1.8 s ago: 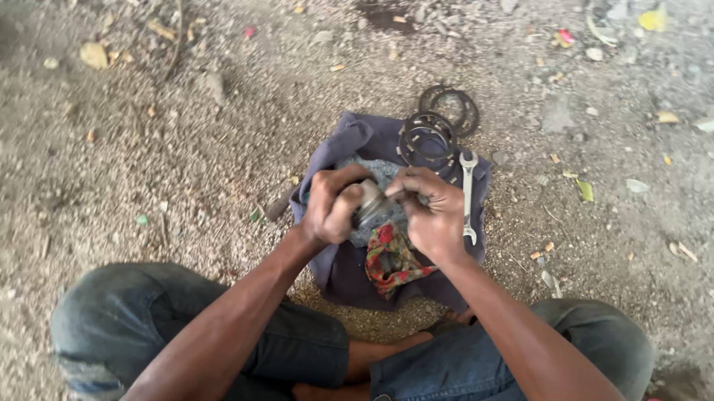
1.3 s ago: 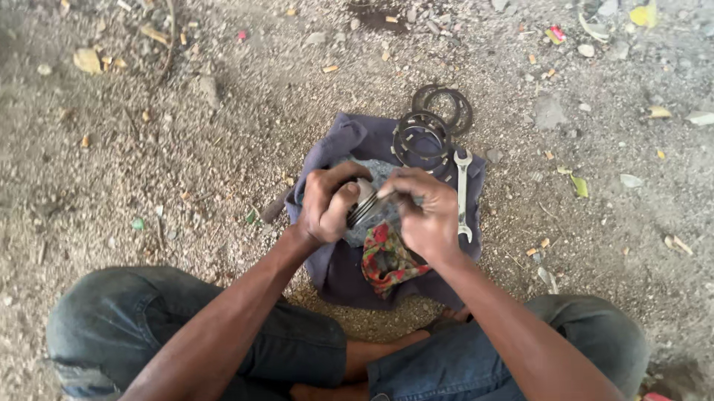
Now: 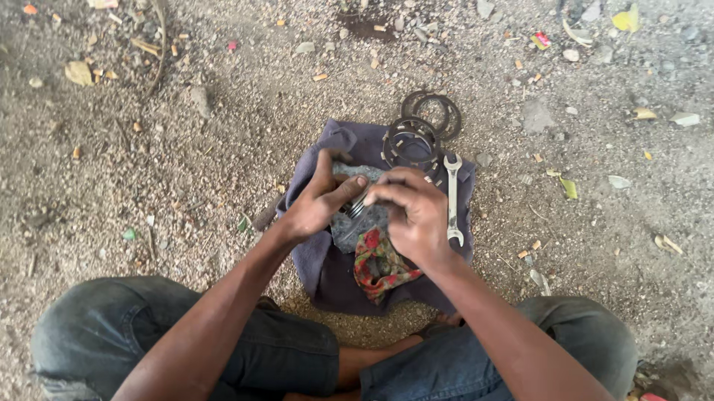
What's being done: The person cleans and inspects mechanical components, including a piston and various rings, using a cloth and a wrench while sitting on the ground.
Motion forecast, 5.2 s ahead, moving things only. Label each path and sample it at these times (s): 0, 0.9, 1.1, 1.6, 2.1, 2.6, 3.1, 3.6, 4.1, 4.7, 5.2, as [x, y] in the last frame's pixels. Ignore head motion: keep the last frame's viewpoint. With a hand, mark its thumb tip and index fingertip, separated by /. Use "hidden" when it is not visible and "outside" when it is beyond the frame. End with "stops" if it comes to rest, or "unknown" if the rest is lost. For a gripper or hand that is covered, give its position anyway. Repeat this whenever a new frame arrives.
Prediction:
silver piston: [354, 204] [361, 201] [362, 200] [364, 198] [361, 201] [360, 198] [346, 206] [347, 208] [343, 209] [347, 208] [340, 196]
flat metal blade: [360, 203] [377, 195] [378, 193] [381, 193] [377, 196] [372, 189] [356, 203] [361, 206] [336, 238] [365, 197] [363, 186]
left hand: [359, 179]/[350, 162] [360, 185]/[350, 161] [360, 184]/[353, 160] [364, 185]/[358, 160] [358, 191]/[352, 171] [356, 186]/[352, 169] [351, 186]/[351, 176] [349, 188]/[353, 187] [347, 186]/[352, 185] [341, 185]/[356, 180] [331, 180]/[350, 174]
right hand: [398, 204]/[376, 200] [417, 184]/[391, 179] [414, 179]/[388, 170] [416, 184]/[391, 173] [414, 186]/[391, 177] [407, 181]/[382, 175] [397, 203]/[368, 192] [392, 194]/[372, 189] [378, 208]/[357, 213] [397, 190]/[375, 189] [381, 194]/[367, 184]

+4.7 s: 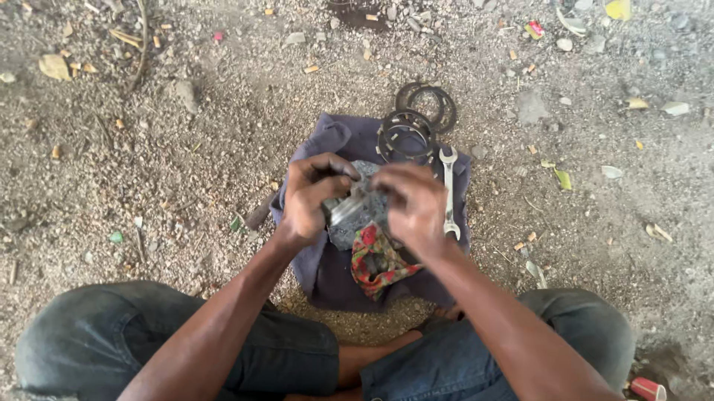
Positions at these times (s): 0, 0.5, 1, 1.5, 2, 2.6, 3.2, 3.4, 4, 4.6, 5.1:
silver piston: [345, 206] [337, 194] [334, 187] [335, 181] [323, 184] [332, 174] [329, 173] [321, 173] [319, 214] [338, 259] [339, 259]
flat metal blade: [363, 195] [358, 183] [365, 168] [360, 190] [357, 202] [365, 196] [377, 178] [410, 167] [394, 191] [390, 209] [360, 234]
red floral rag: [377, 262] [377, 262] [377, 262] [377, 262] [377, 262] [377, 262] [377, 262] [377, 262] [377, 262] [382, 243] [353, 248]
left hand: [339, 183]/[353, 177] [329, 178]/[348, 171] [319, 157]/[344, 156] [307, 173]/[334, 168] [296, 176]/[323, 170] [300, 169]/[324, 164] [310, 165]/[332, 168] [297, 154]/[324, 161] [321, 178]/[334, 189] [364, 233]/[369, 227] [354, 230]/[359, 229]
right hand: [395, 188]/[373, 187] [379, 192]/[365, 182] [367, 195]/[365, 186] [365, 180]/[353, 183] [358, 187]/[354, 200] [370, 188]/[359, 187] [380, 169]/[366, 166] [416, 153]/[393, 142] [394, 197]/[389, 179] [391, 203]/[384, 196] [365, 219]/[363, 203]

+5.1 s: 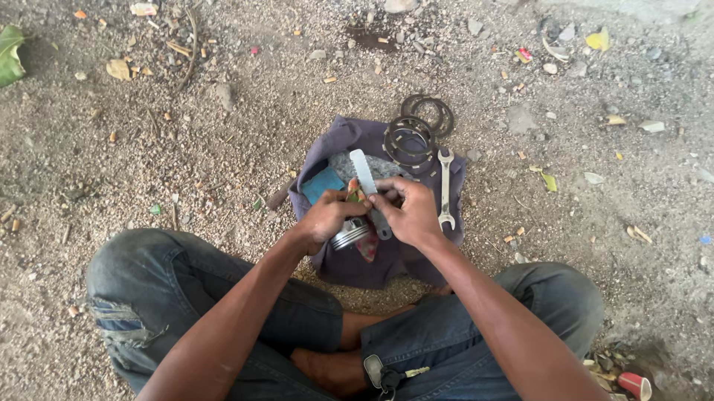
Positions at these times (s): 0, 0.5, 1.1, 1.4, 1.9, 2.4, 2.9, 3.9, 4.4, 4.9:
silver piston: [350, 233] [341, 218] [353, 225] [342, 201] [346, 206] [350, 197] [376, 202] [343, 201] [337, 205] [331, 209]
flat metal blade: [370, 194] [365, 211] [462, 241] stops
red floral rag: [363, 221] [354, 211] [379, 208] [377, 199] [364, 215] [372, 220] [388, 190] [393, 190] [438, 239] [438, 239]
blue sandpaper piece: [321, 185] [321, 185] [321, 185] [321, 185] [321, 185] [321, 185] [321, 185] [326, 184] [329, 183] [356, 172]
left hand: [364, 207]/[368, 211] [350, 191]/[357, 196] [361, 179]/[378, 188] [332, 164]/[339, 173] [344, 175]/[345, 174] [348, 172]/[349, 163] [372, 190]/[373, 183] [339, 162]/[354, 179] [322, 199]/[309, 181] [341, 188]/[348, 188]
right hand: [374, 198]/[373, 186] [370, 220]/[368, 207] [378, 207]/[372, 185] [389, 186]/[374, 190] [367, 197]/[363, 204] [380, 181]/[356, 191] [381, 182]/[375, 180] [382, 182]/[387, 159] [384, 220]/[394, 207] [367, 208]/[348, 183]

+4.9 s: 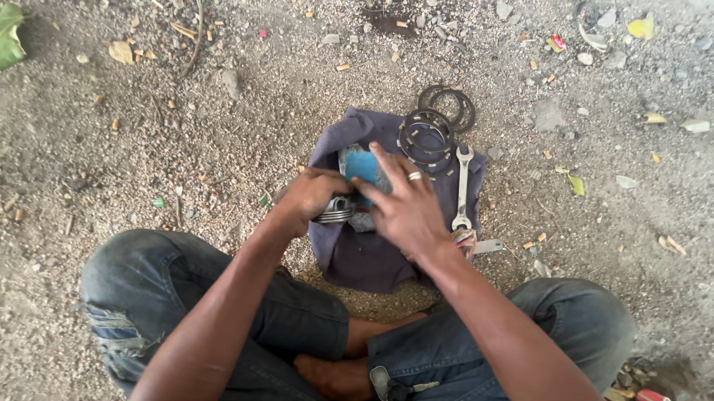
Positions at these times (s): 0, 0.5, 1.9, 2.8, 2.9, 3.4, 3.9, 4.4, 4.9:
silver piston: [334, 208] [345, 186] [347, 188] [350, 194] [341, 191] [333, 191] [349, 191] stops
blue sandpaper piece: [363, 170] [376, 192] [370, 188] [378, 178] [354, 199] [347, 191] [384, 173] [370, 188] [379, 179]
left hand: [345, 187]/[353, 185] [332, 149]/[347, 160] [328, 148]/[343, 165] [328, 153]/[346, 170] [323, 149]/[342, 168] [316, 147]/[338, 164] [323, 150]/[351, 165] [327, 150]/[352, 168] [327, 146]/[349, 162]
right hand: [373, 210]/[353, 183] [377, 193]/[376, 179] [370, 206]/[352, 200] [369, 199]/[352, 191] [365, 206]/[353, 198] [357, 207]/[339, 201] [377, 202]/[357, 190] [378, 195]/[357, 187] [373, 202]/[350, 195]

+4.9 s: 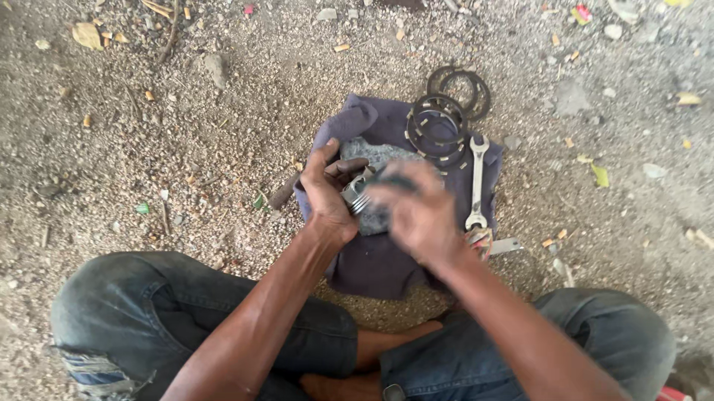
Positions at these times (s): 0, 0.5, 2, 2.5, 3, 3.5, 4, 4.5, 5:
silver piston: [359, 194] [357, 189] [355, 178] [355, 181] [354, 183] [360, 189] [355, 188] [356, 193] [368, 183]
blue sandpaper piece: [394, 184] [400, 173] [379, 187] [377, 194] [383, 177] [391, 171] [386, 171] [389, 181] [389, 174]
left hand: [330, 144]/[357, 160] [324, 142]/[357, 154] [358, 155]/[359, 154] [360, 159]/[362, 156] [357, 154]/[360, 155] [360, 160]/[363, 158] [358, 160]/[359, 158] [355, 166]/[357, 160] [360, 151]/[376, 158]
right hand: [387, 210]/[362, 206] [395, 182]/[370, 180] [375, 194]/[367, 179] [366, 210]/[357, 194] [385, 210]/[364, 192] [391, 199]/[366, 180] [391, 187]/[363, 181] [401, 182]/[373, 176] [352, 225]/[383, 162]

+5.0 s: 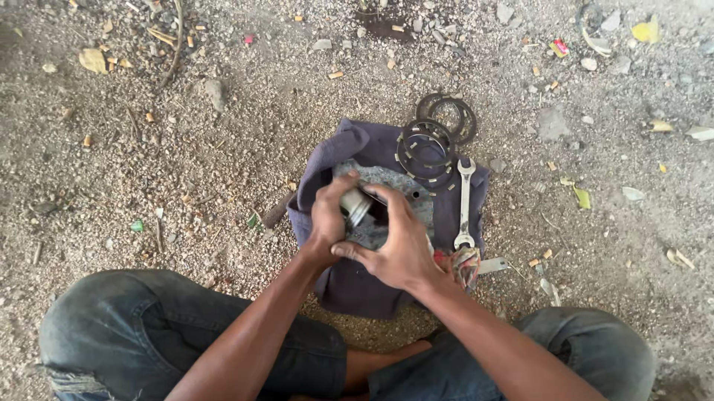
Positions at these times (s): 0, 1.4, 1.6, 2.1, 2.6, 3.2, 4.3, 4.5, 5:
silver piston: [356, 206] [340, 204] [341, 205] [343, 202] [339, 198] [342, 206] [342, 219] stops
blue sandpaper piece: [375, 198] [351, 206] [365, 189] [354, 211] [347, 221] [361, 203] [355, 206] [373, 193] [364, 210]
left hand: [348, 176]/[364, 182] [330, 173]/[352, 183] [327, 172]/[350, 181] [331, 171]/[350, 187] [321, 168]/[348, 190] [320, 169]/[343, 188] [341, 188]/[349, 186] stops
right hand: [339, 248]/[369, 187] [382, 214]/[354, 205] [381, 210]/[357, 199] [379, 216]/[359, 208] [378, 230]/[355, 223] [380, 215]/[357, 209] [372, 222]/[348, 220] [383, 218]/[357, 209] [379, 217]/[359, 215]

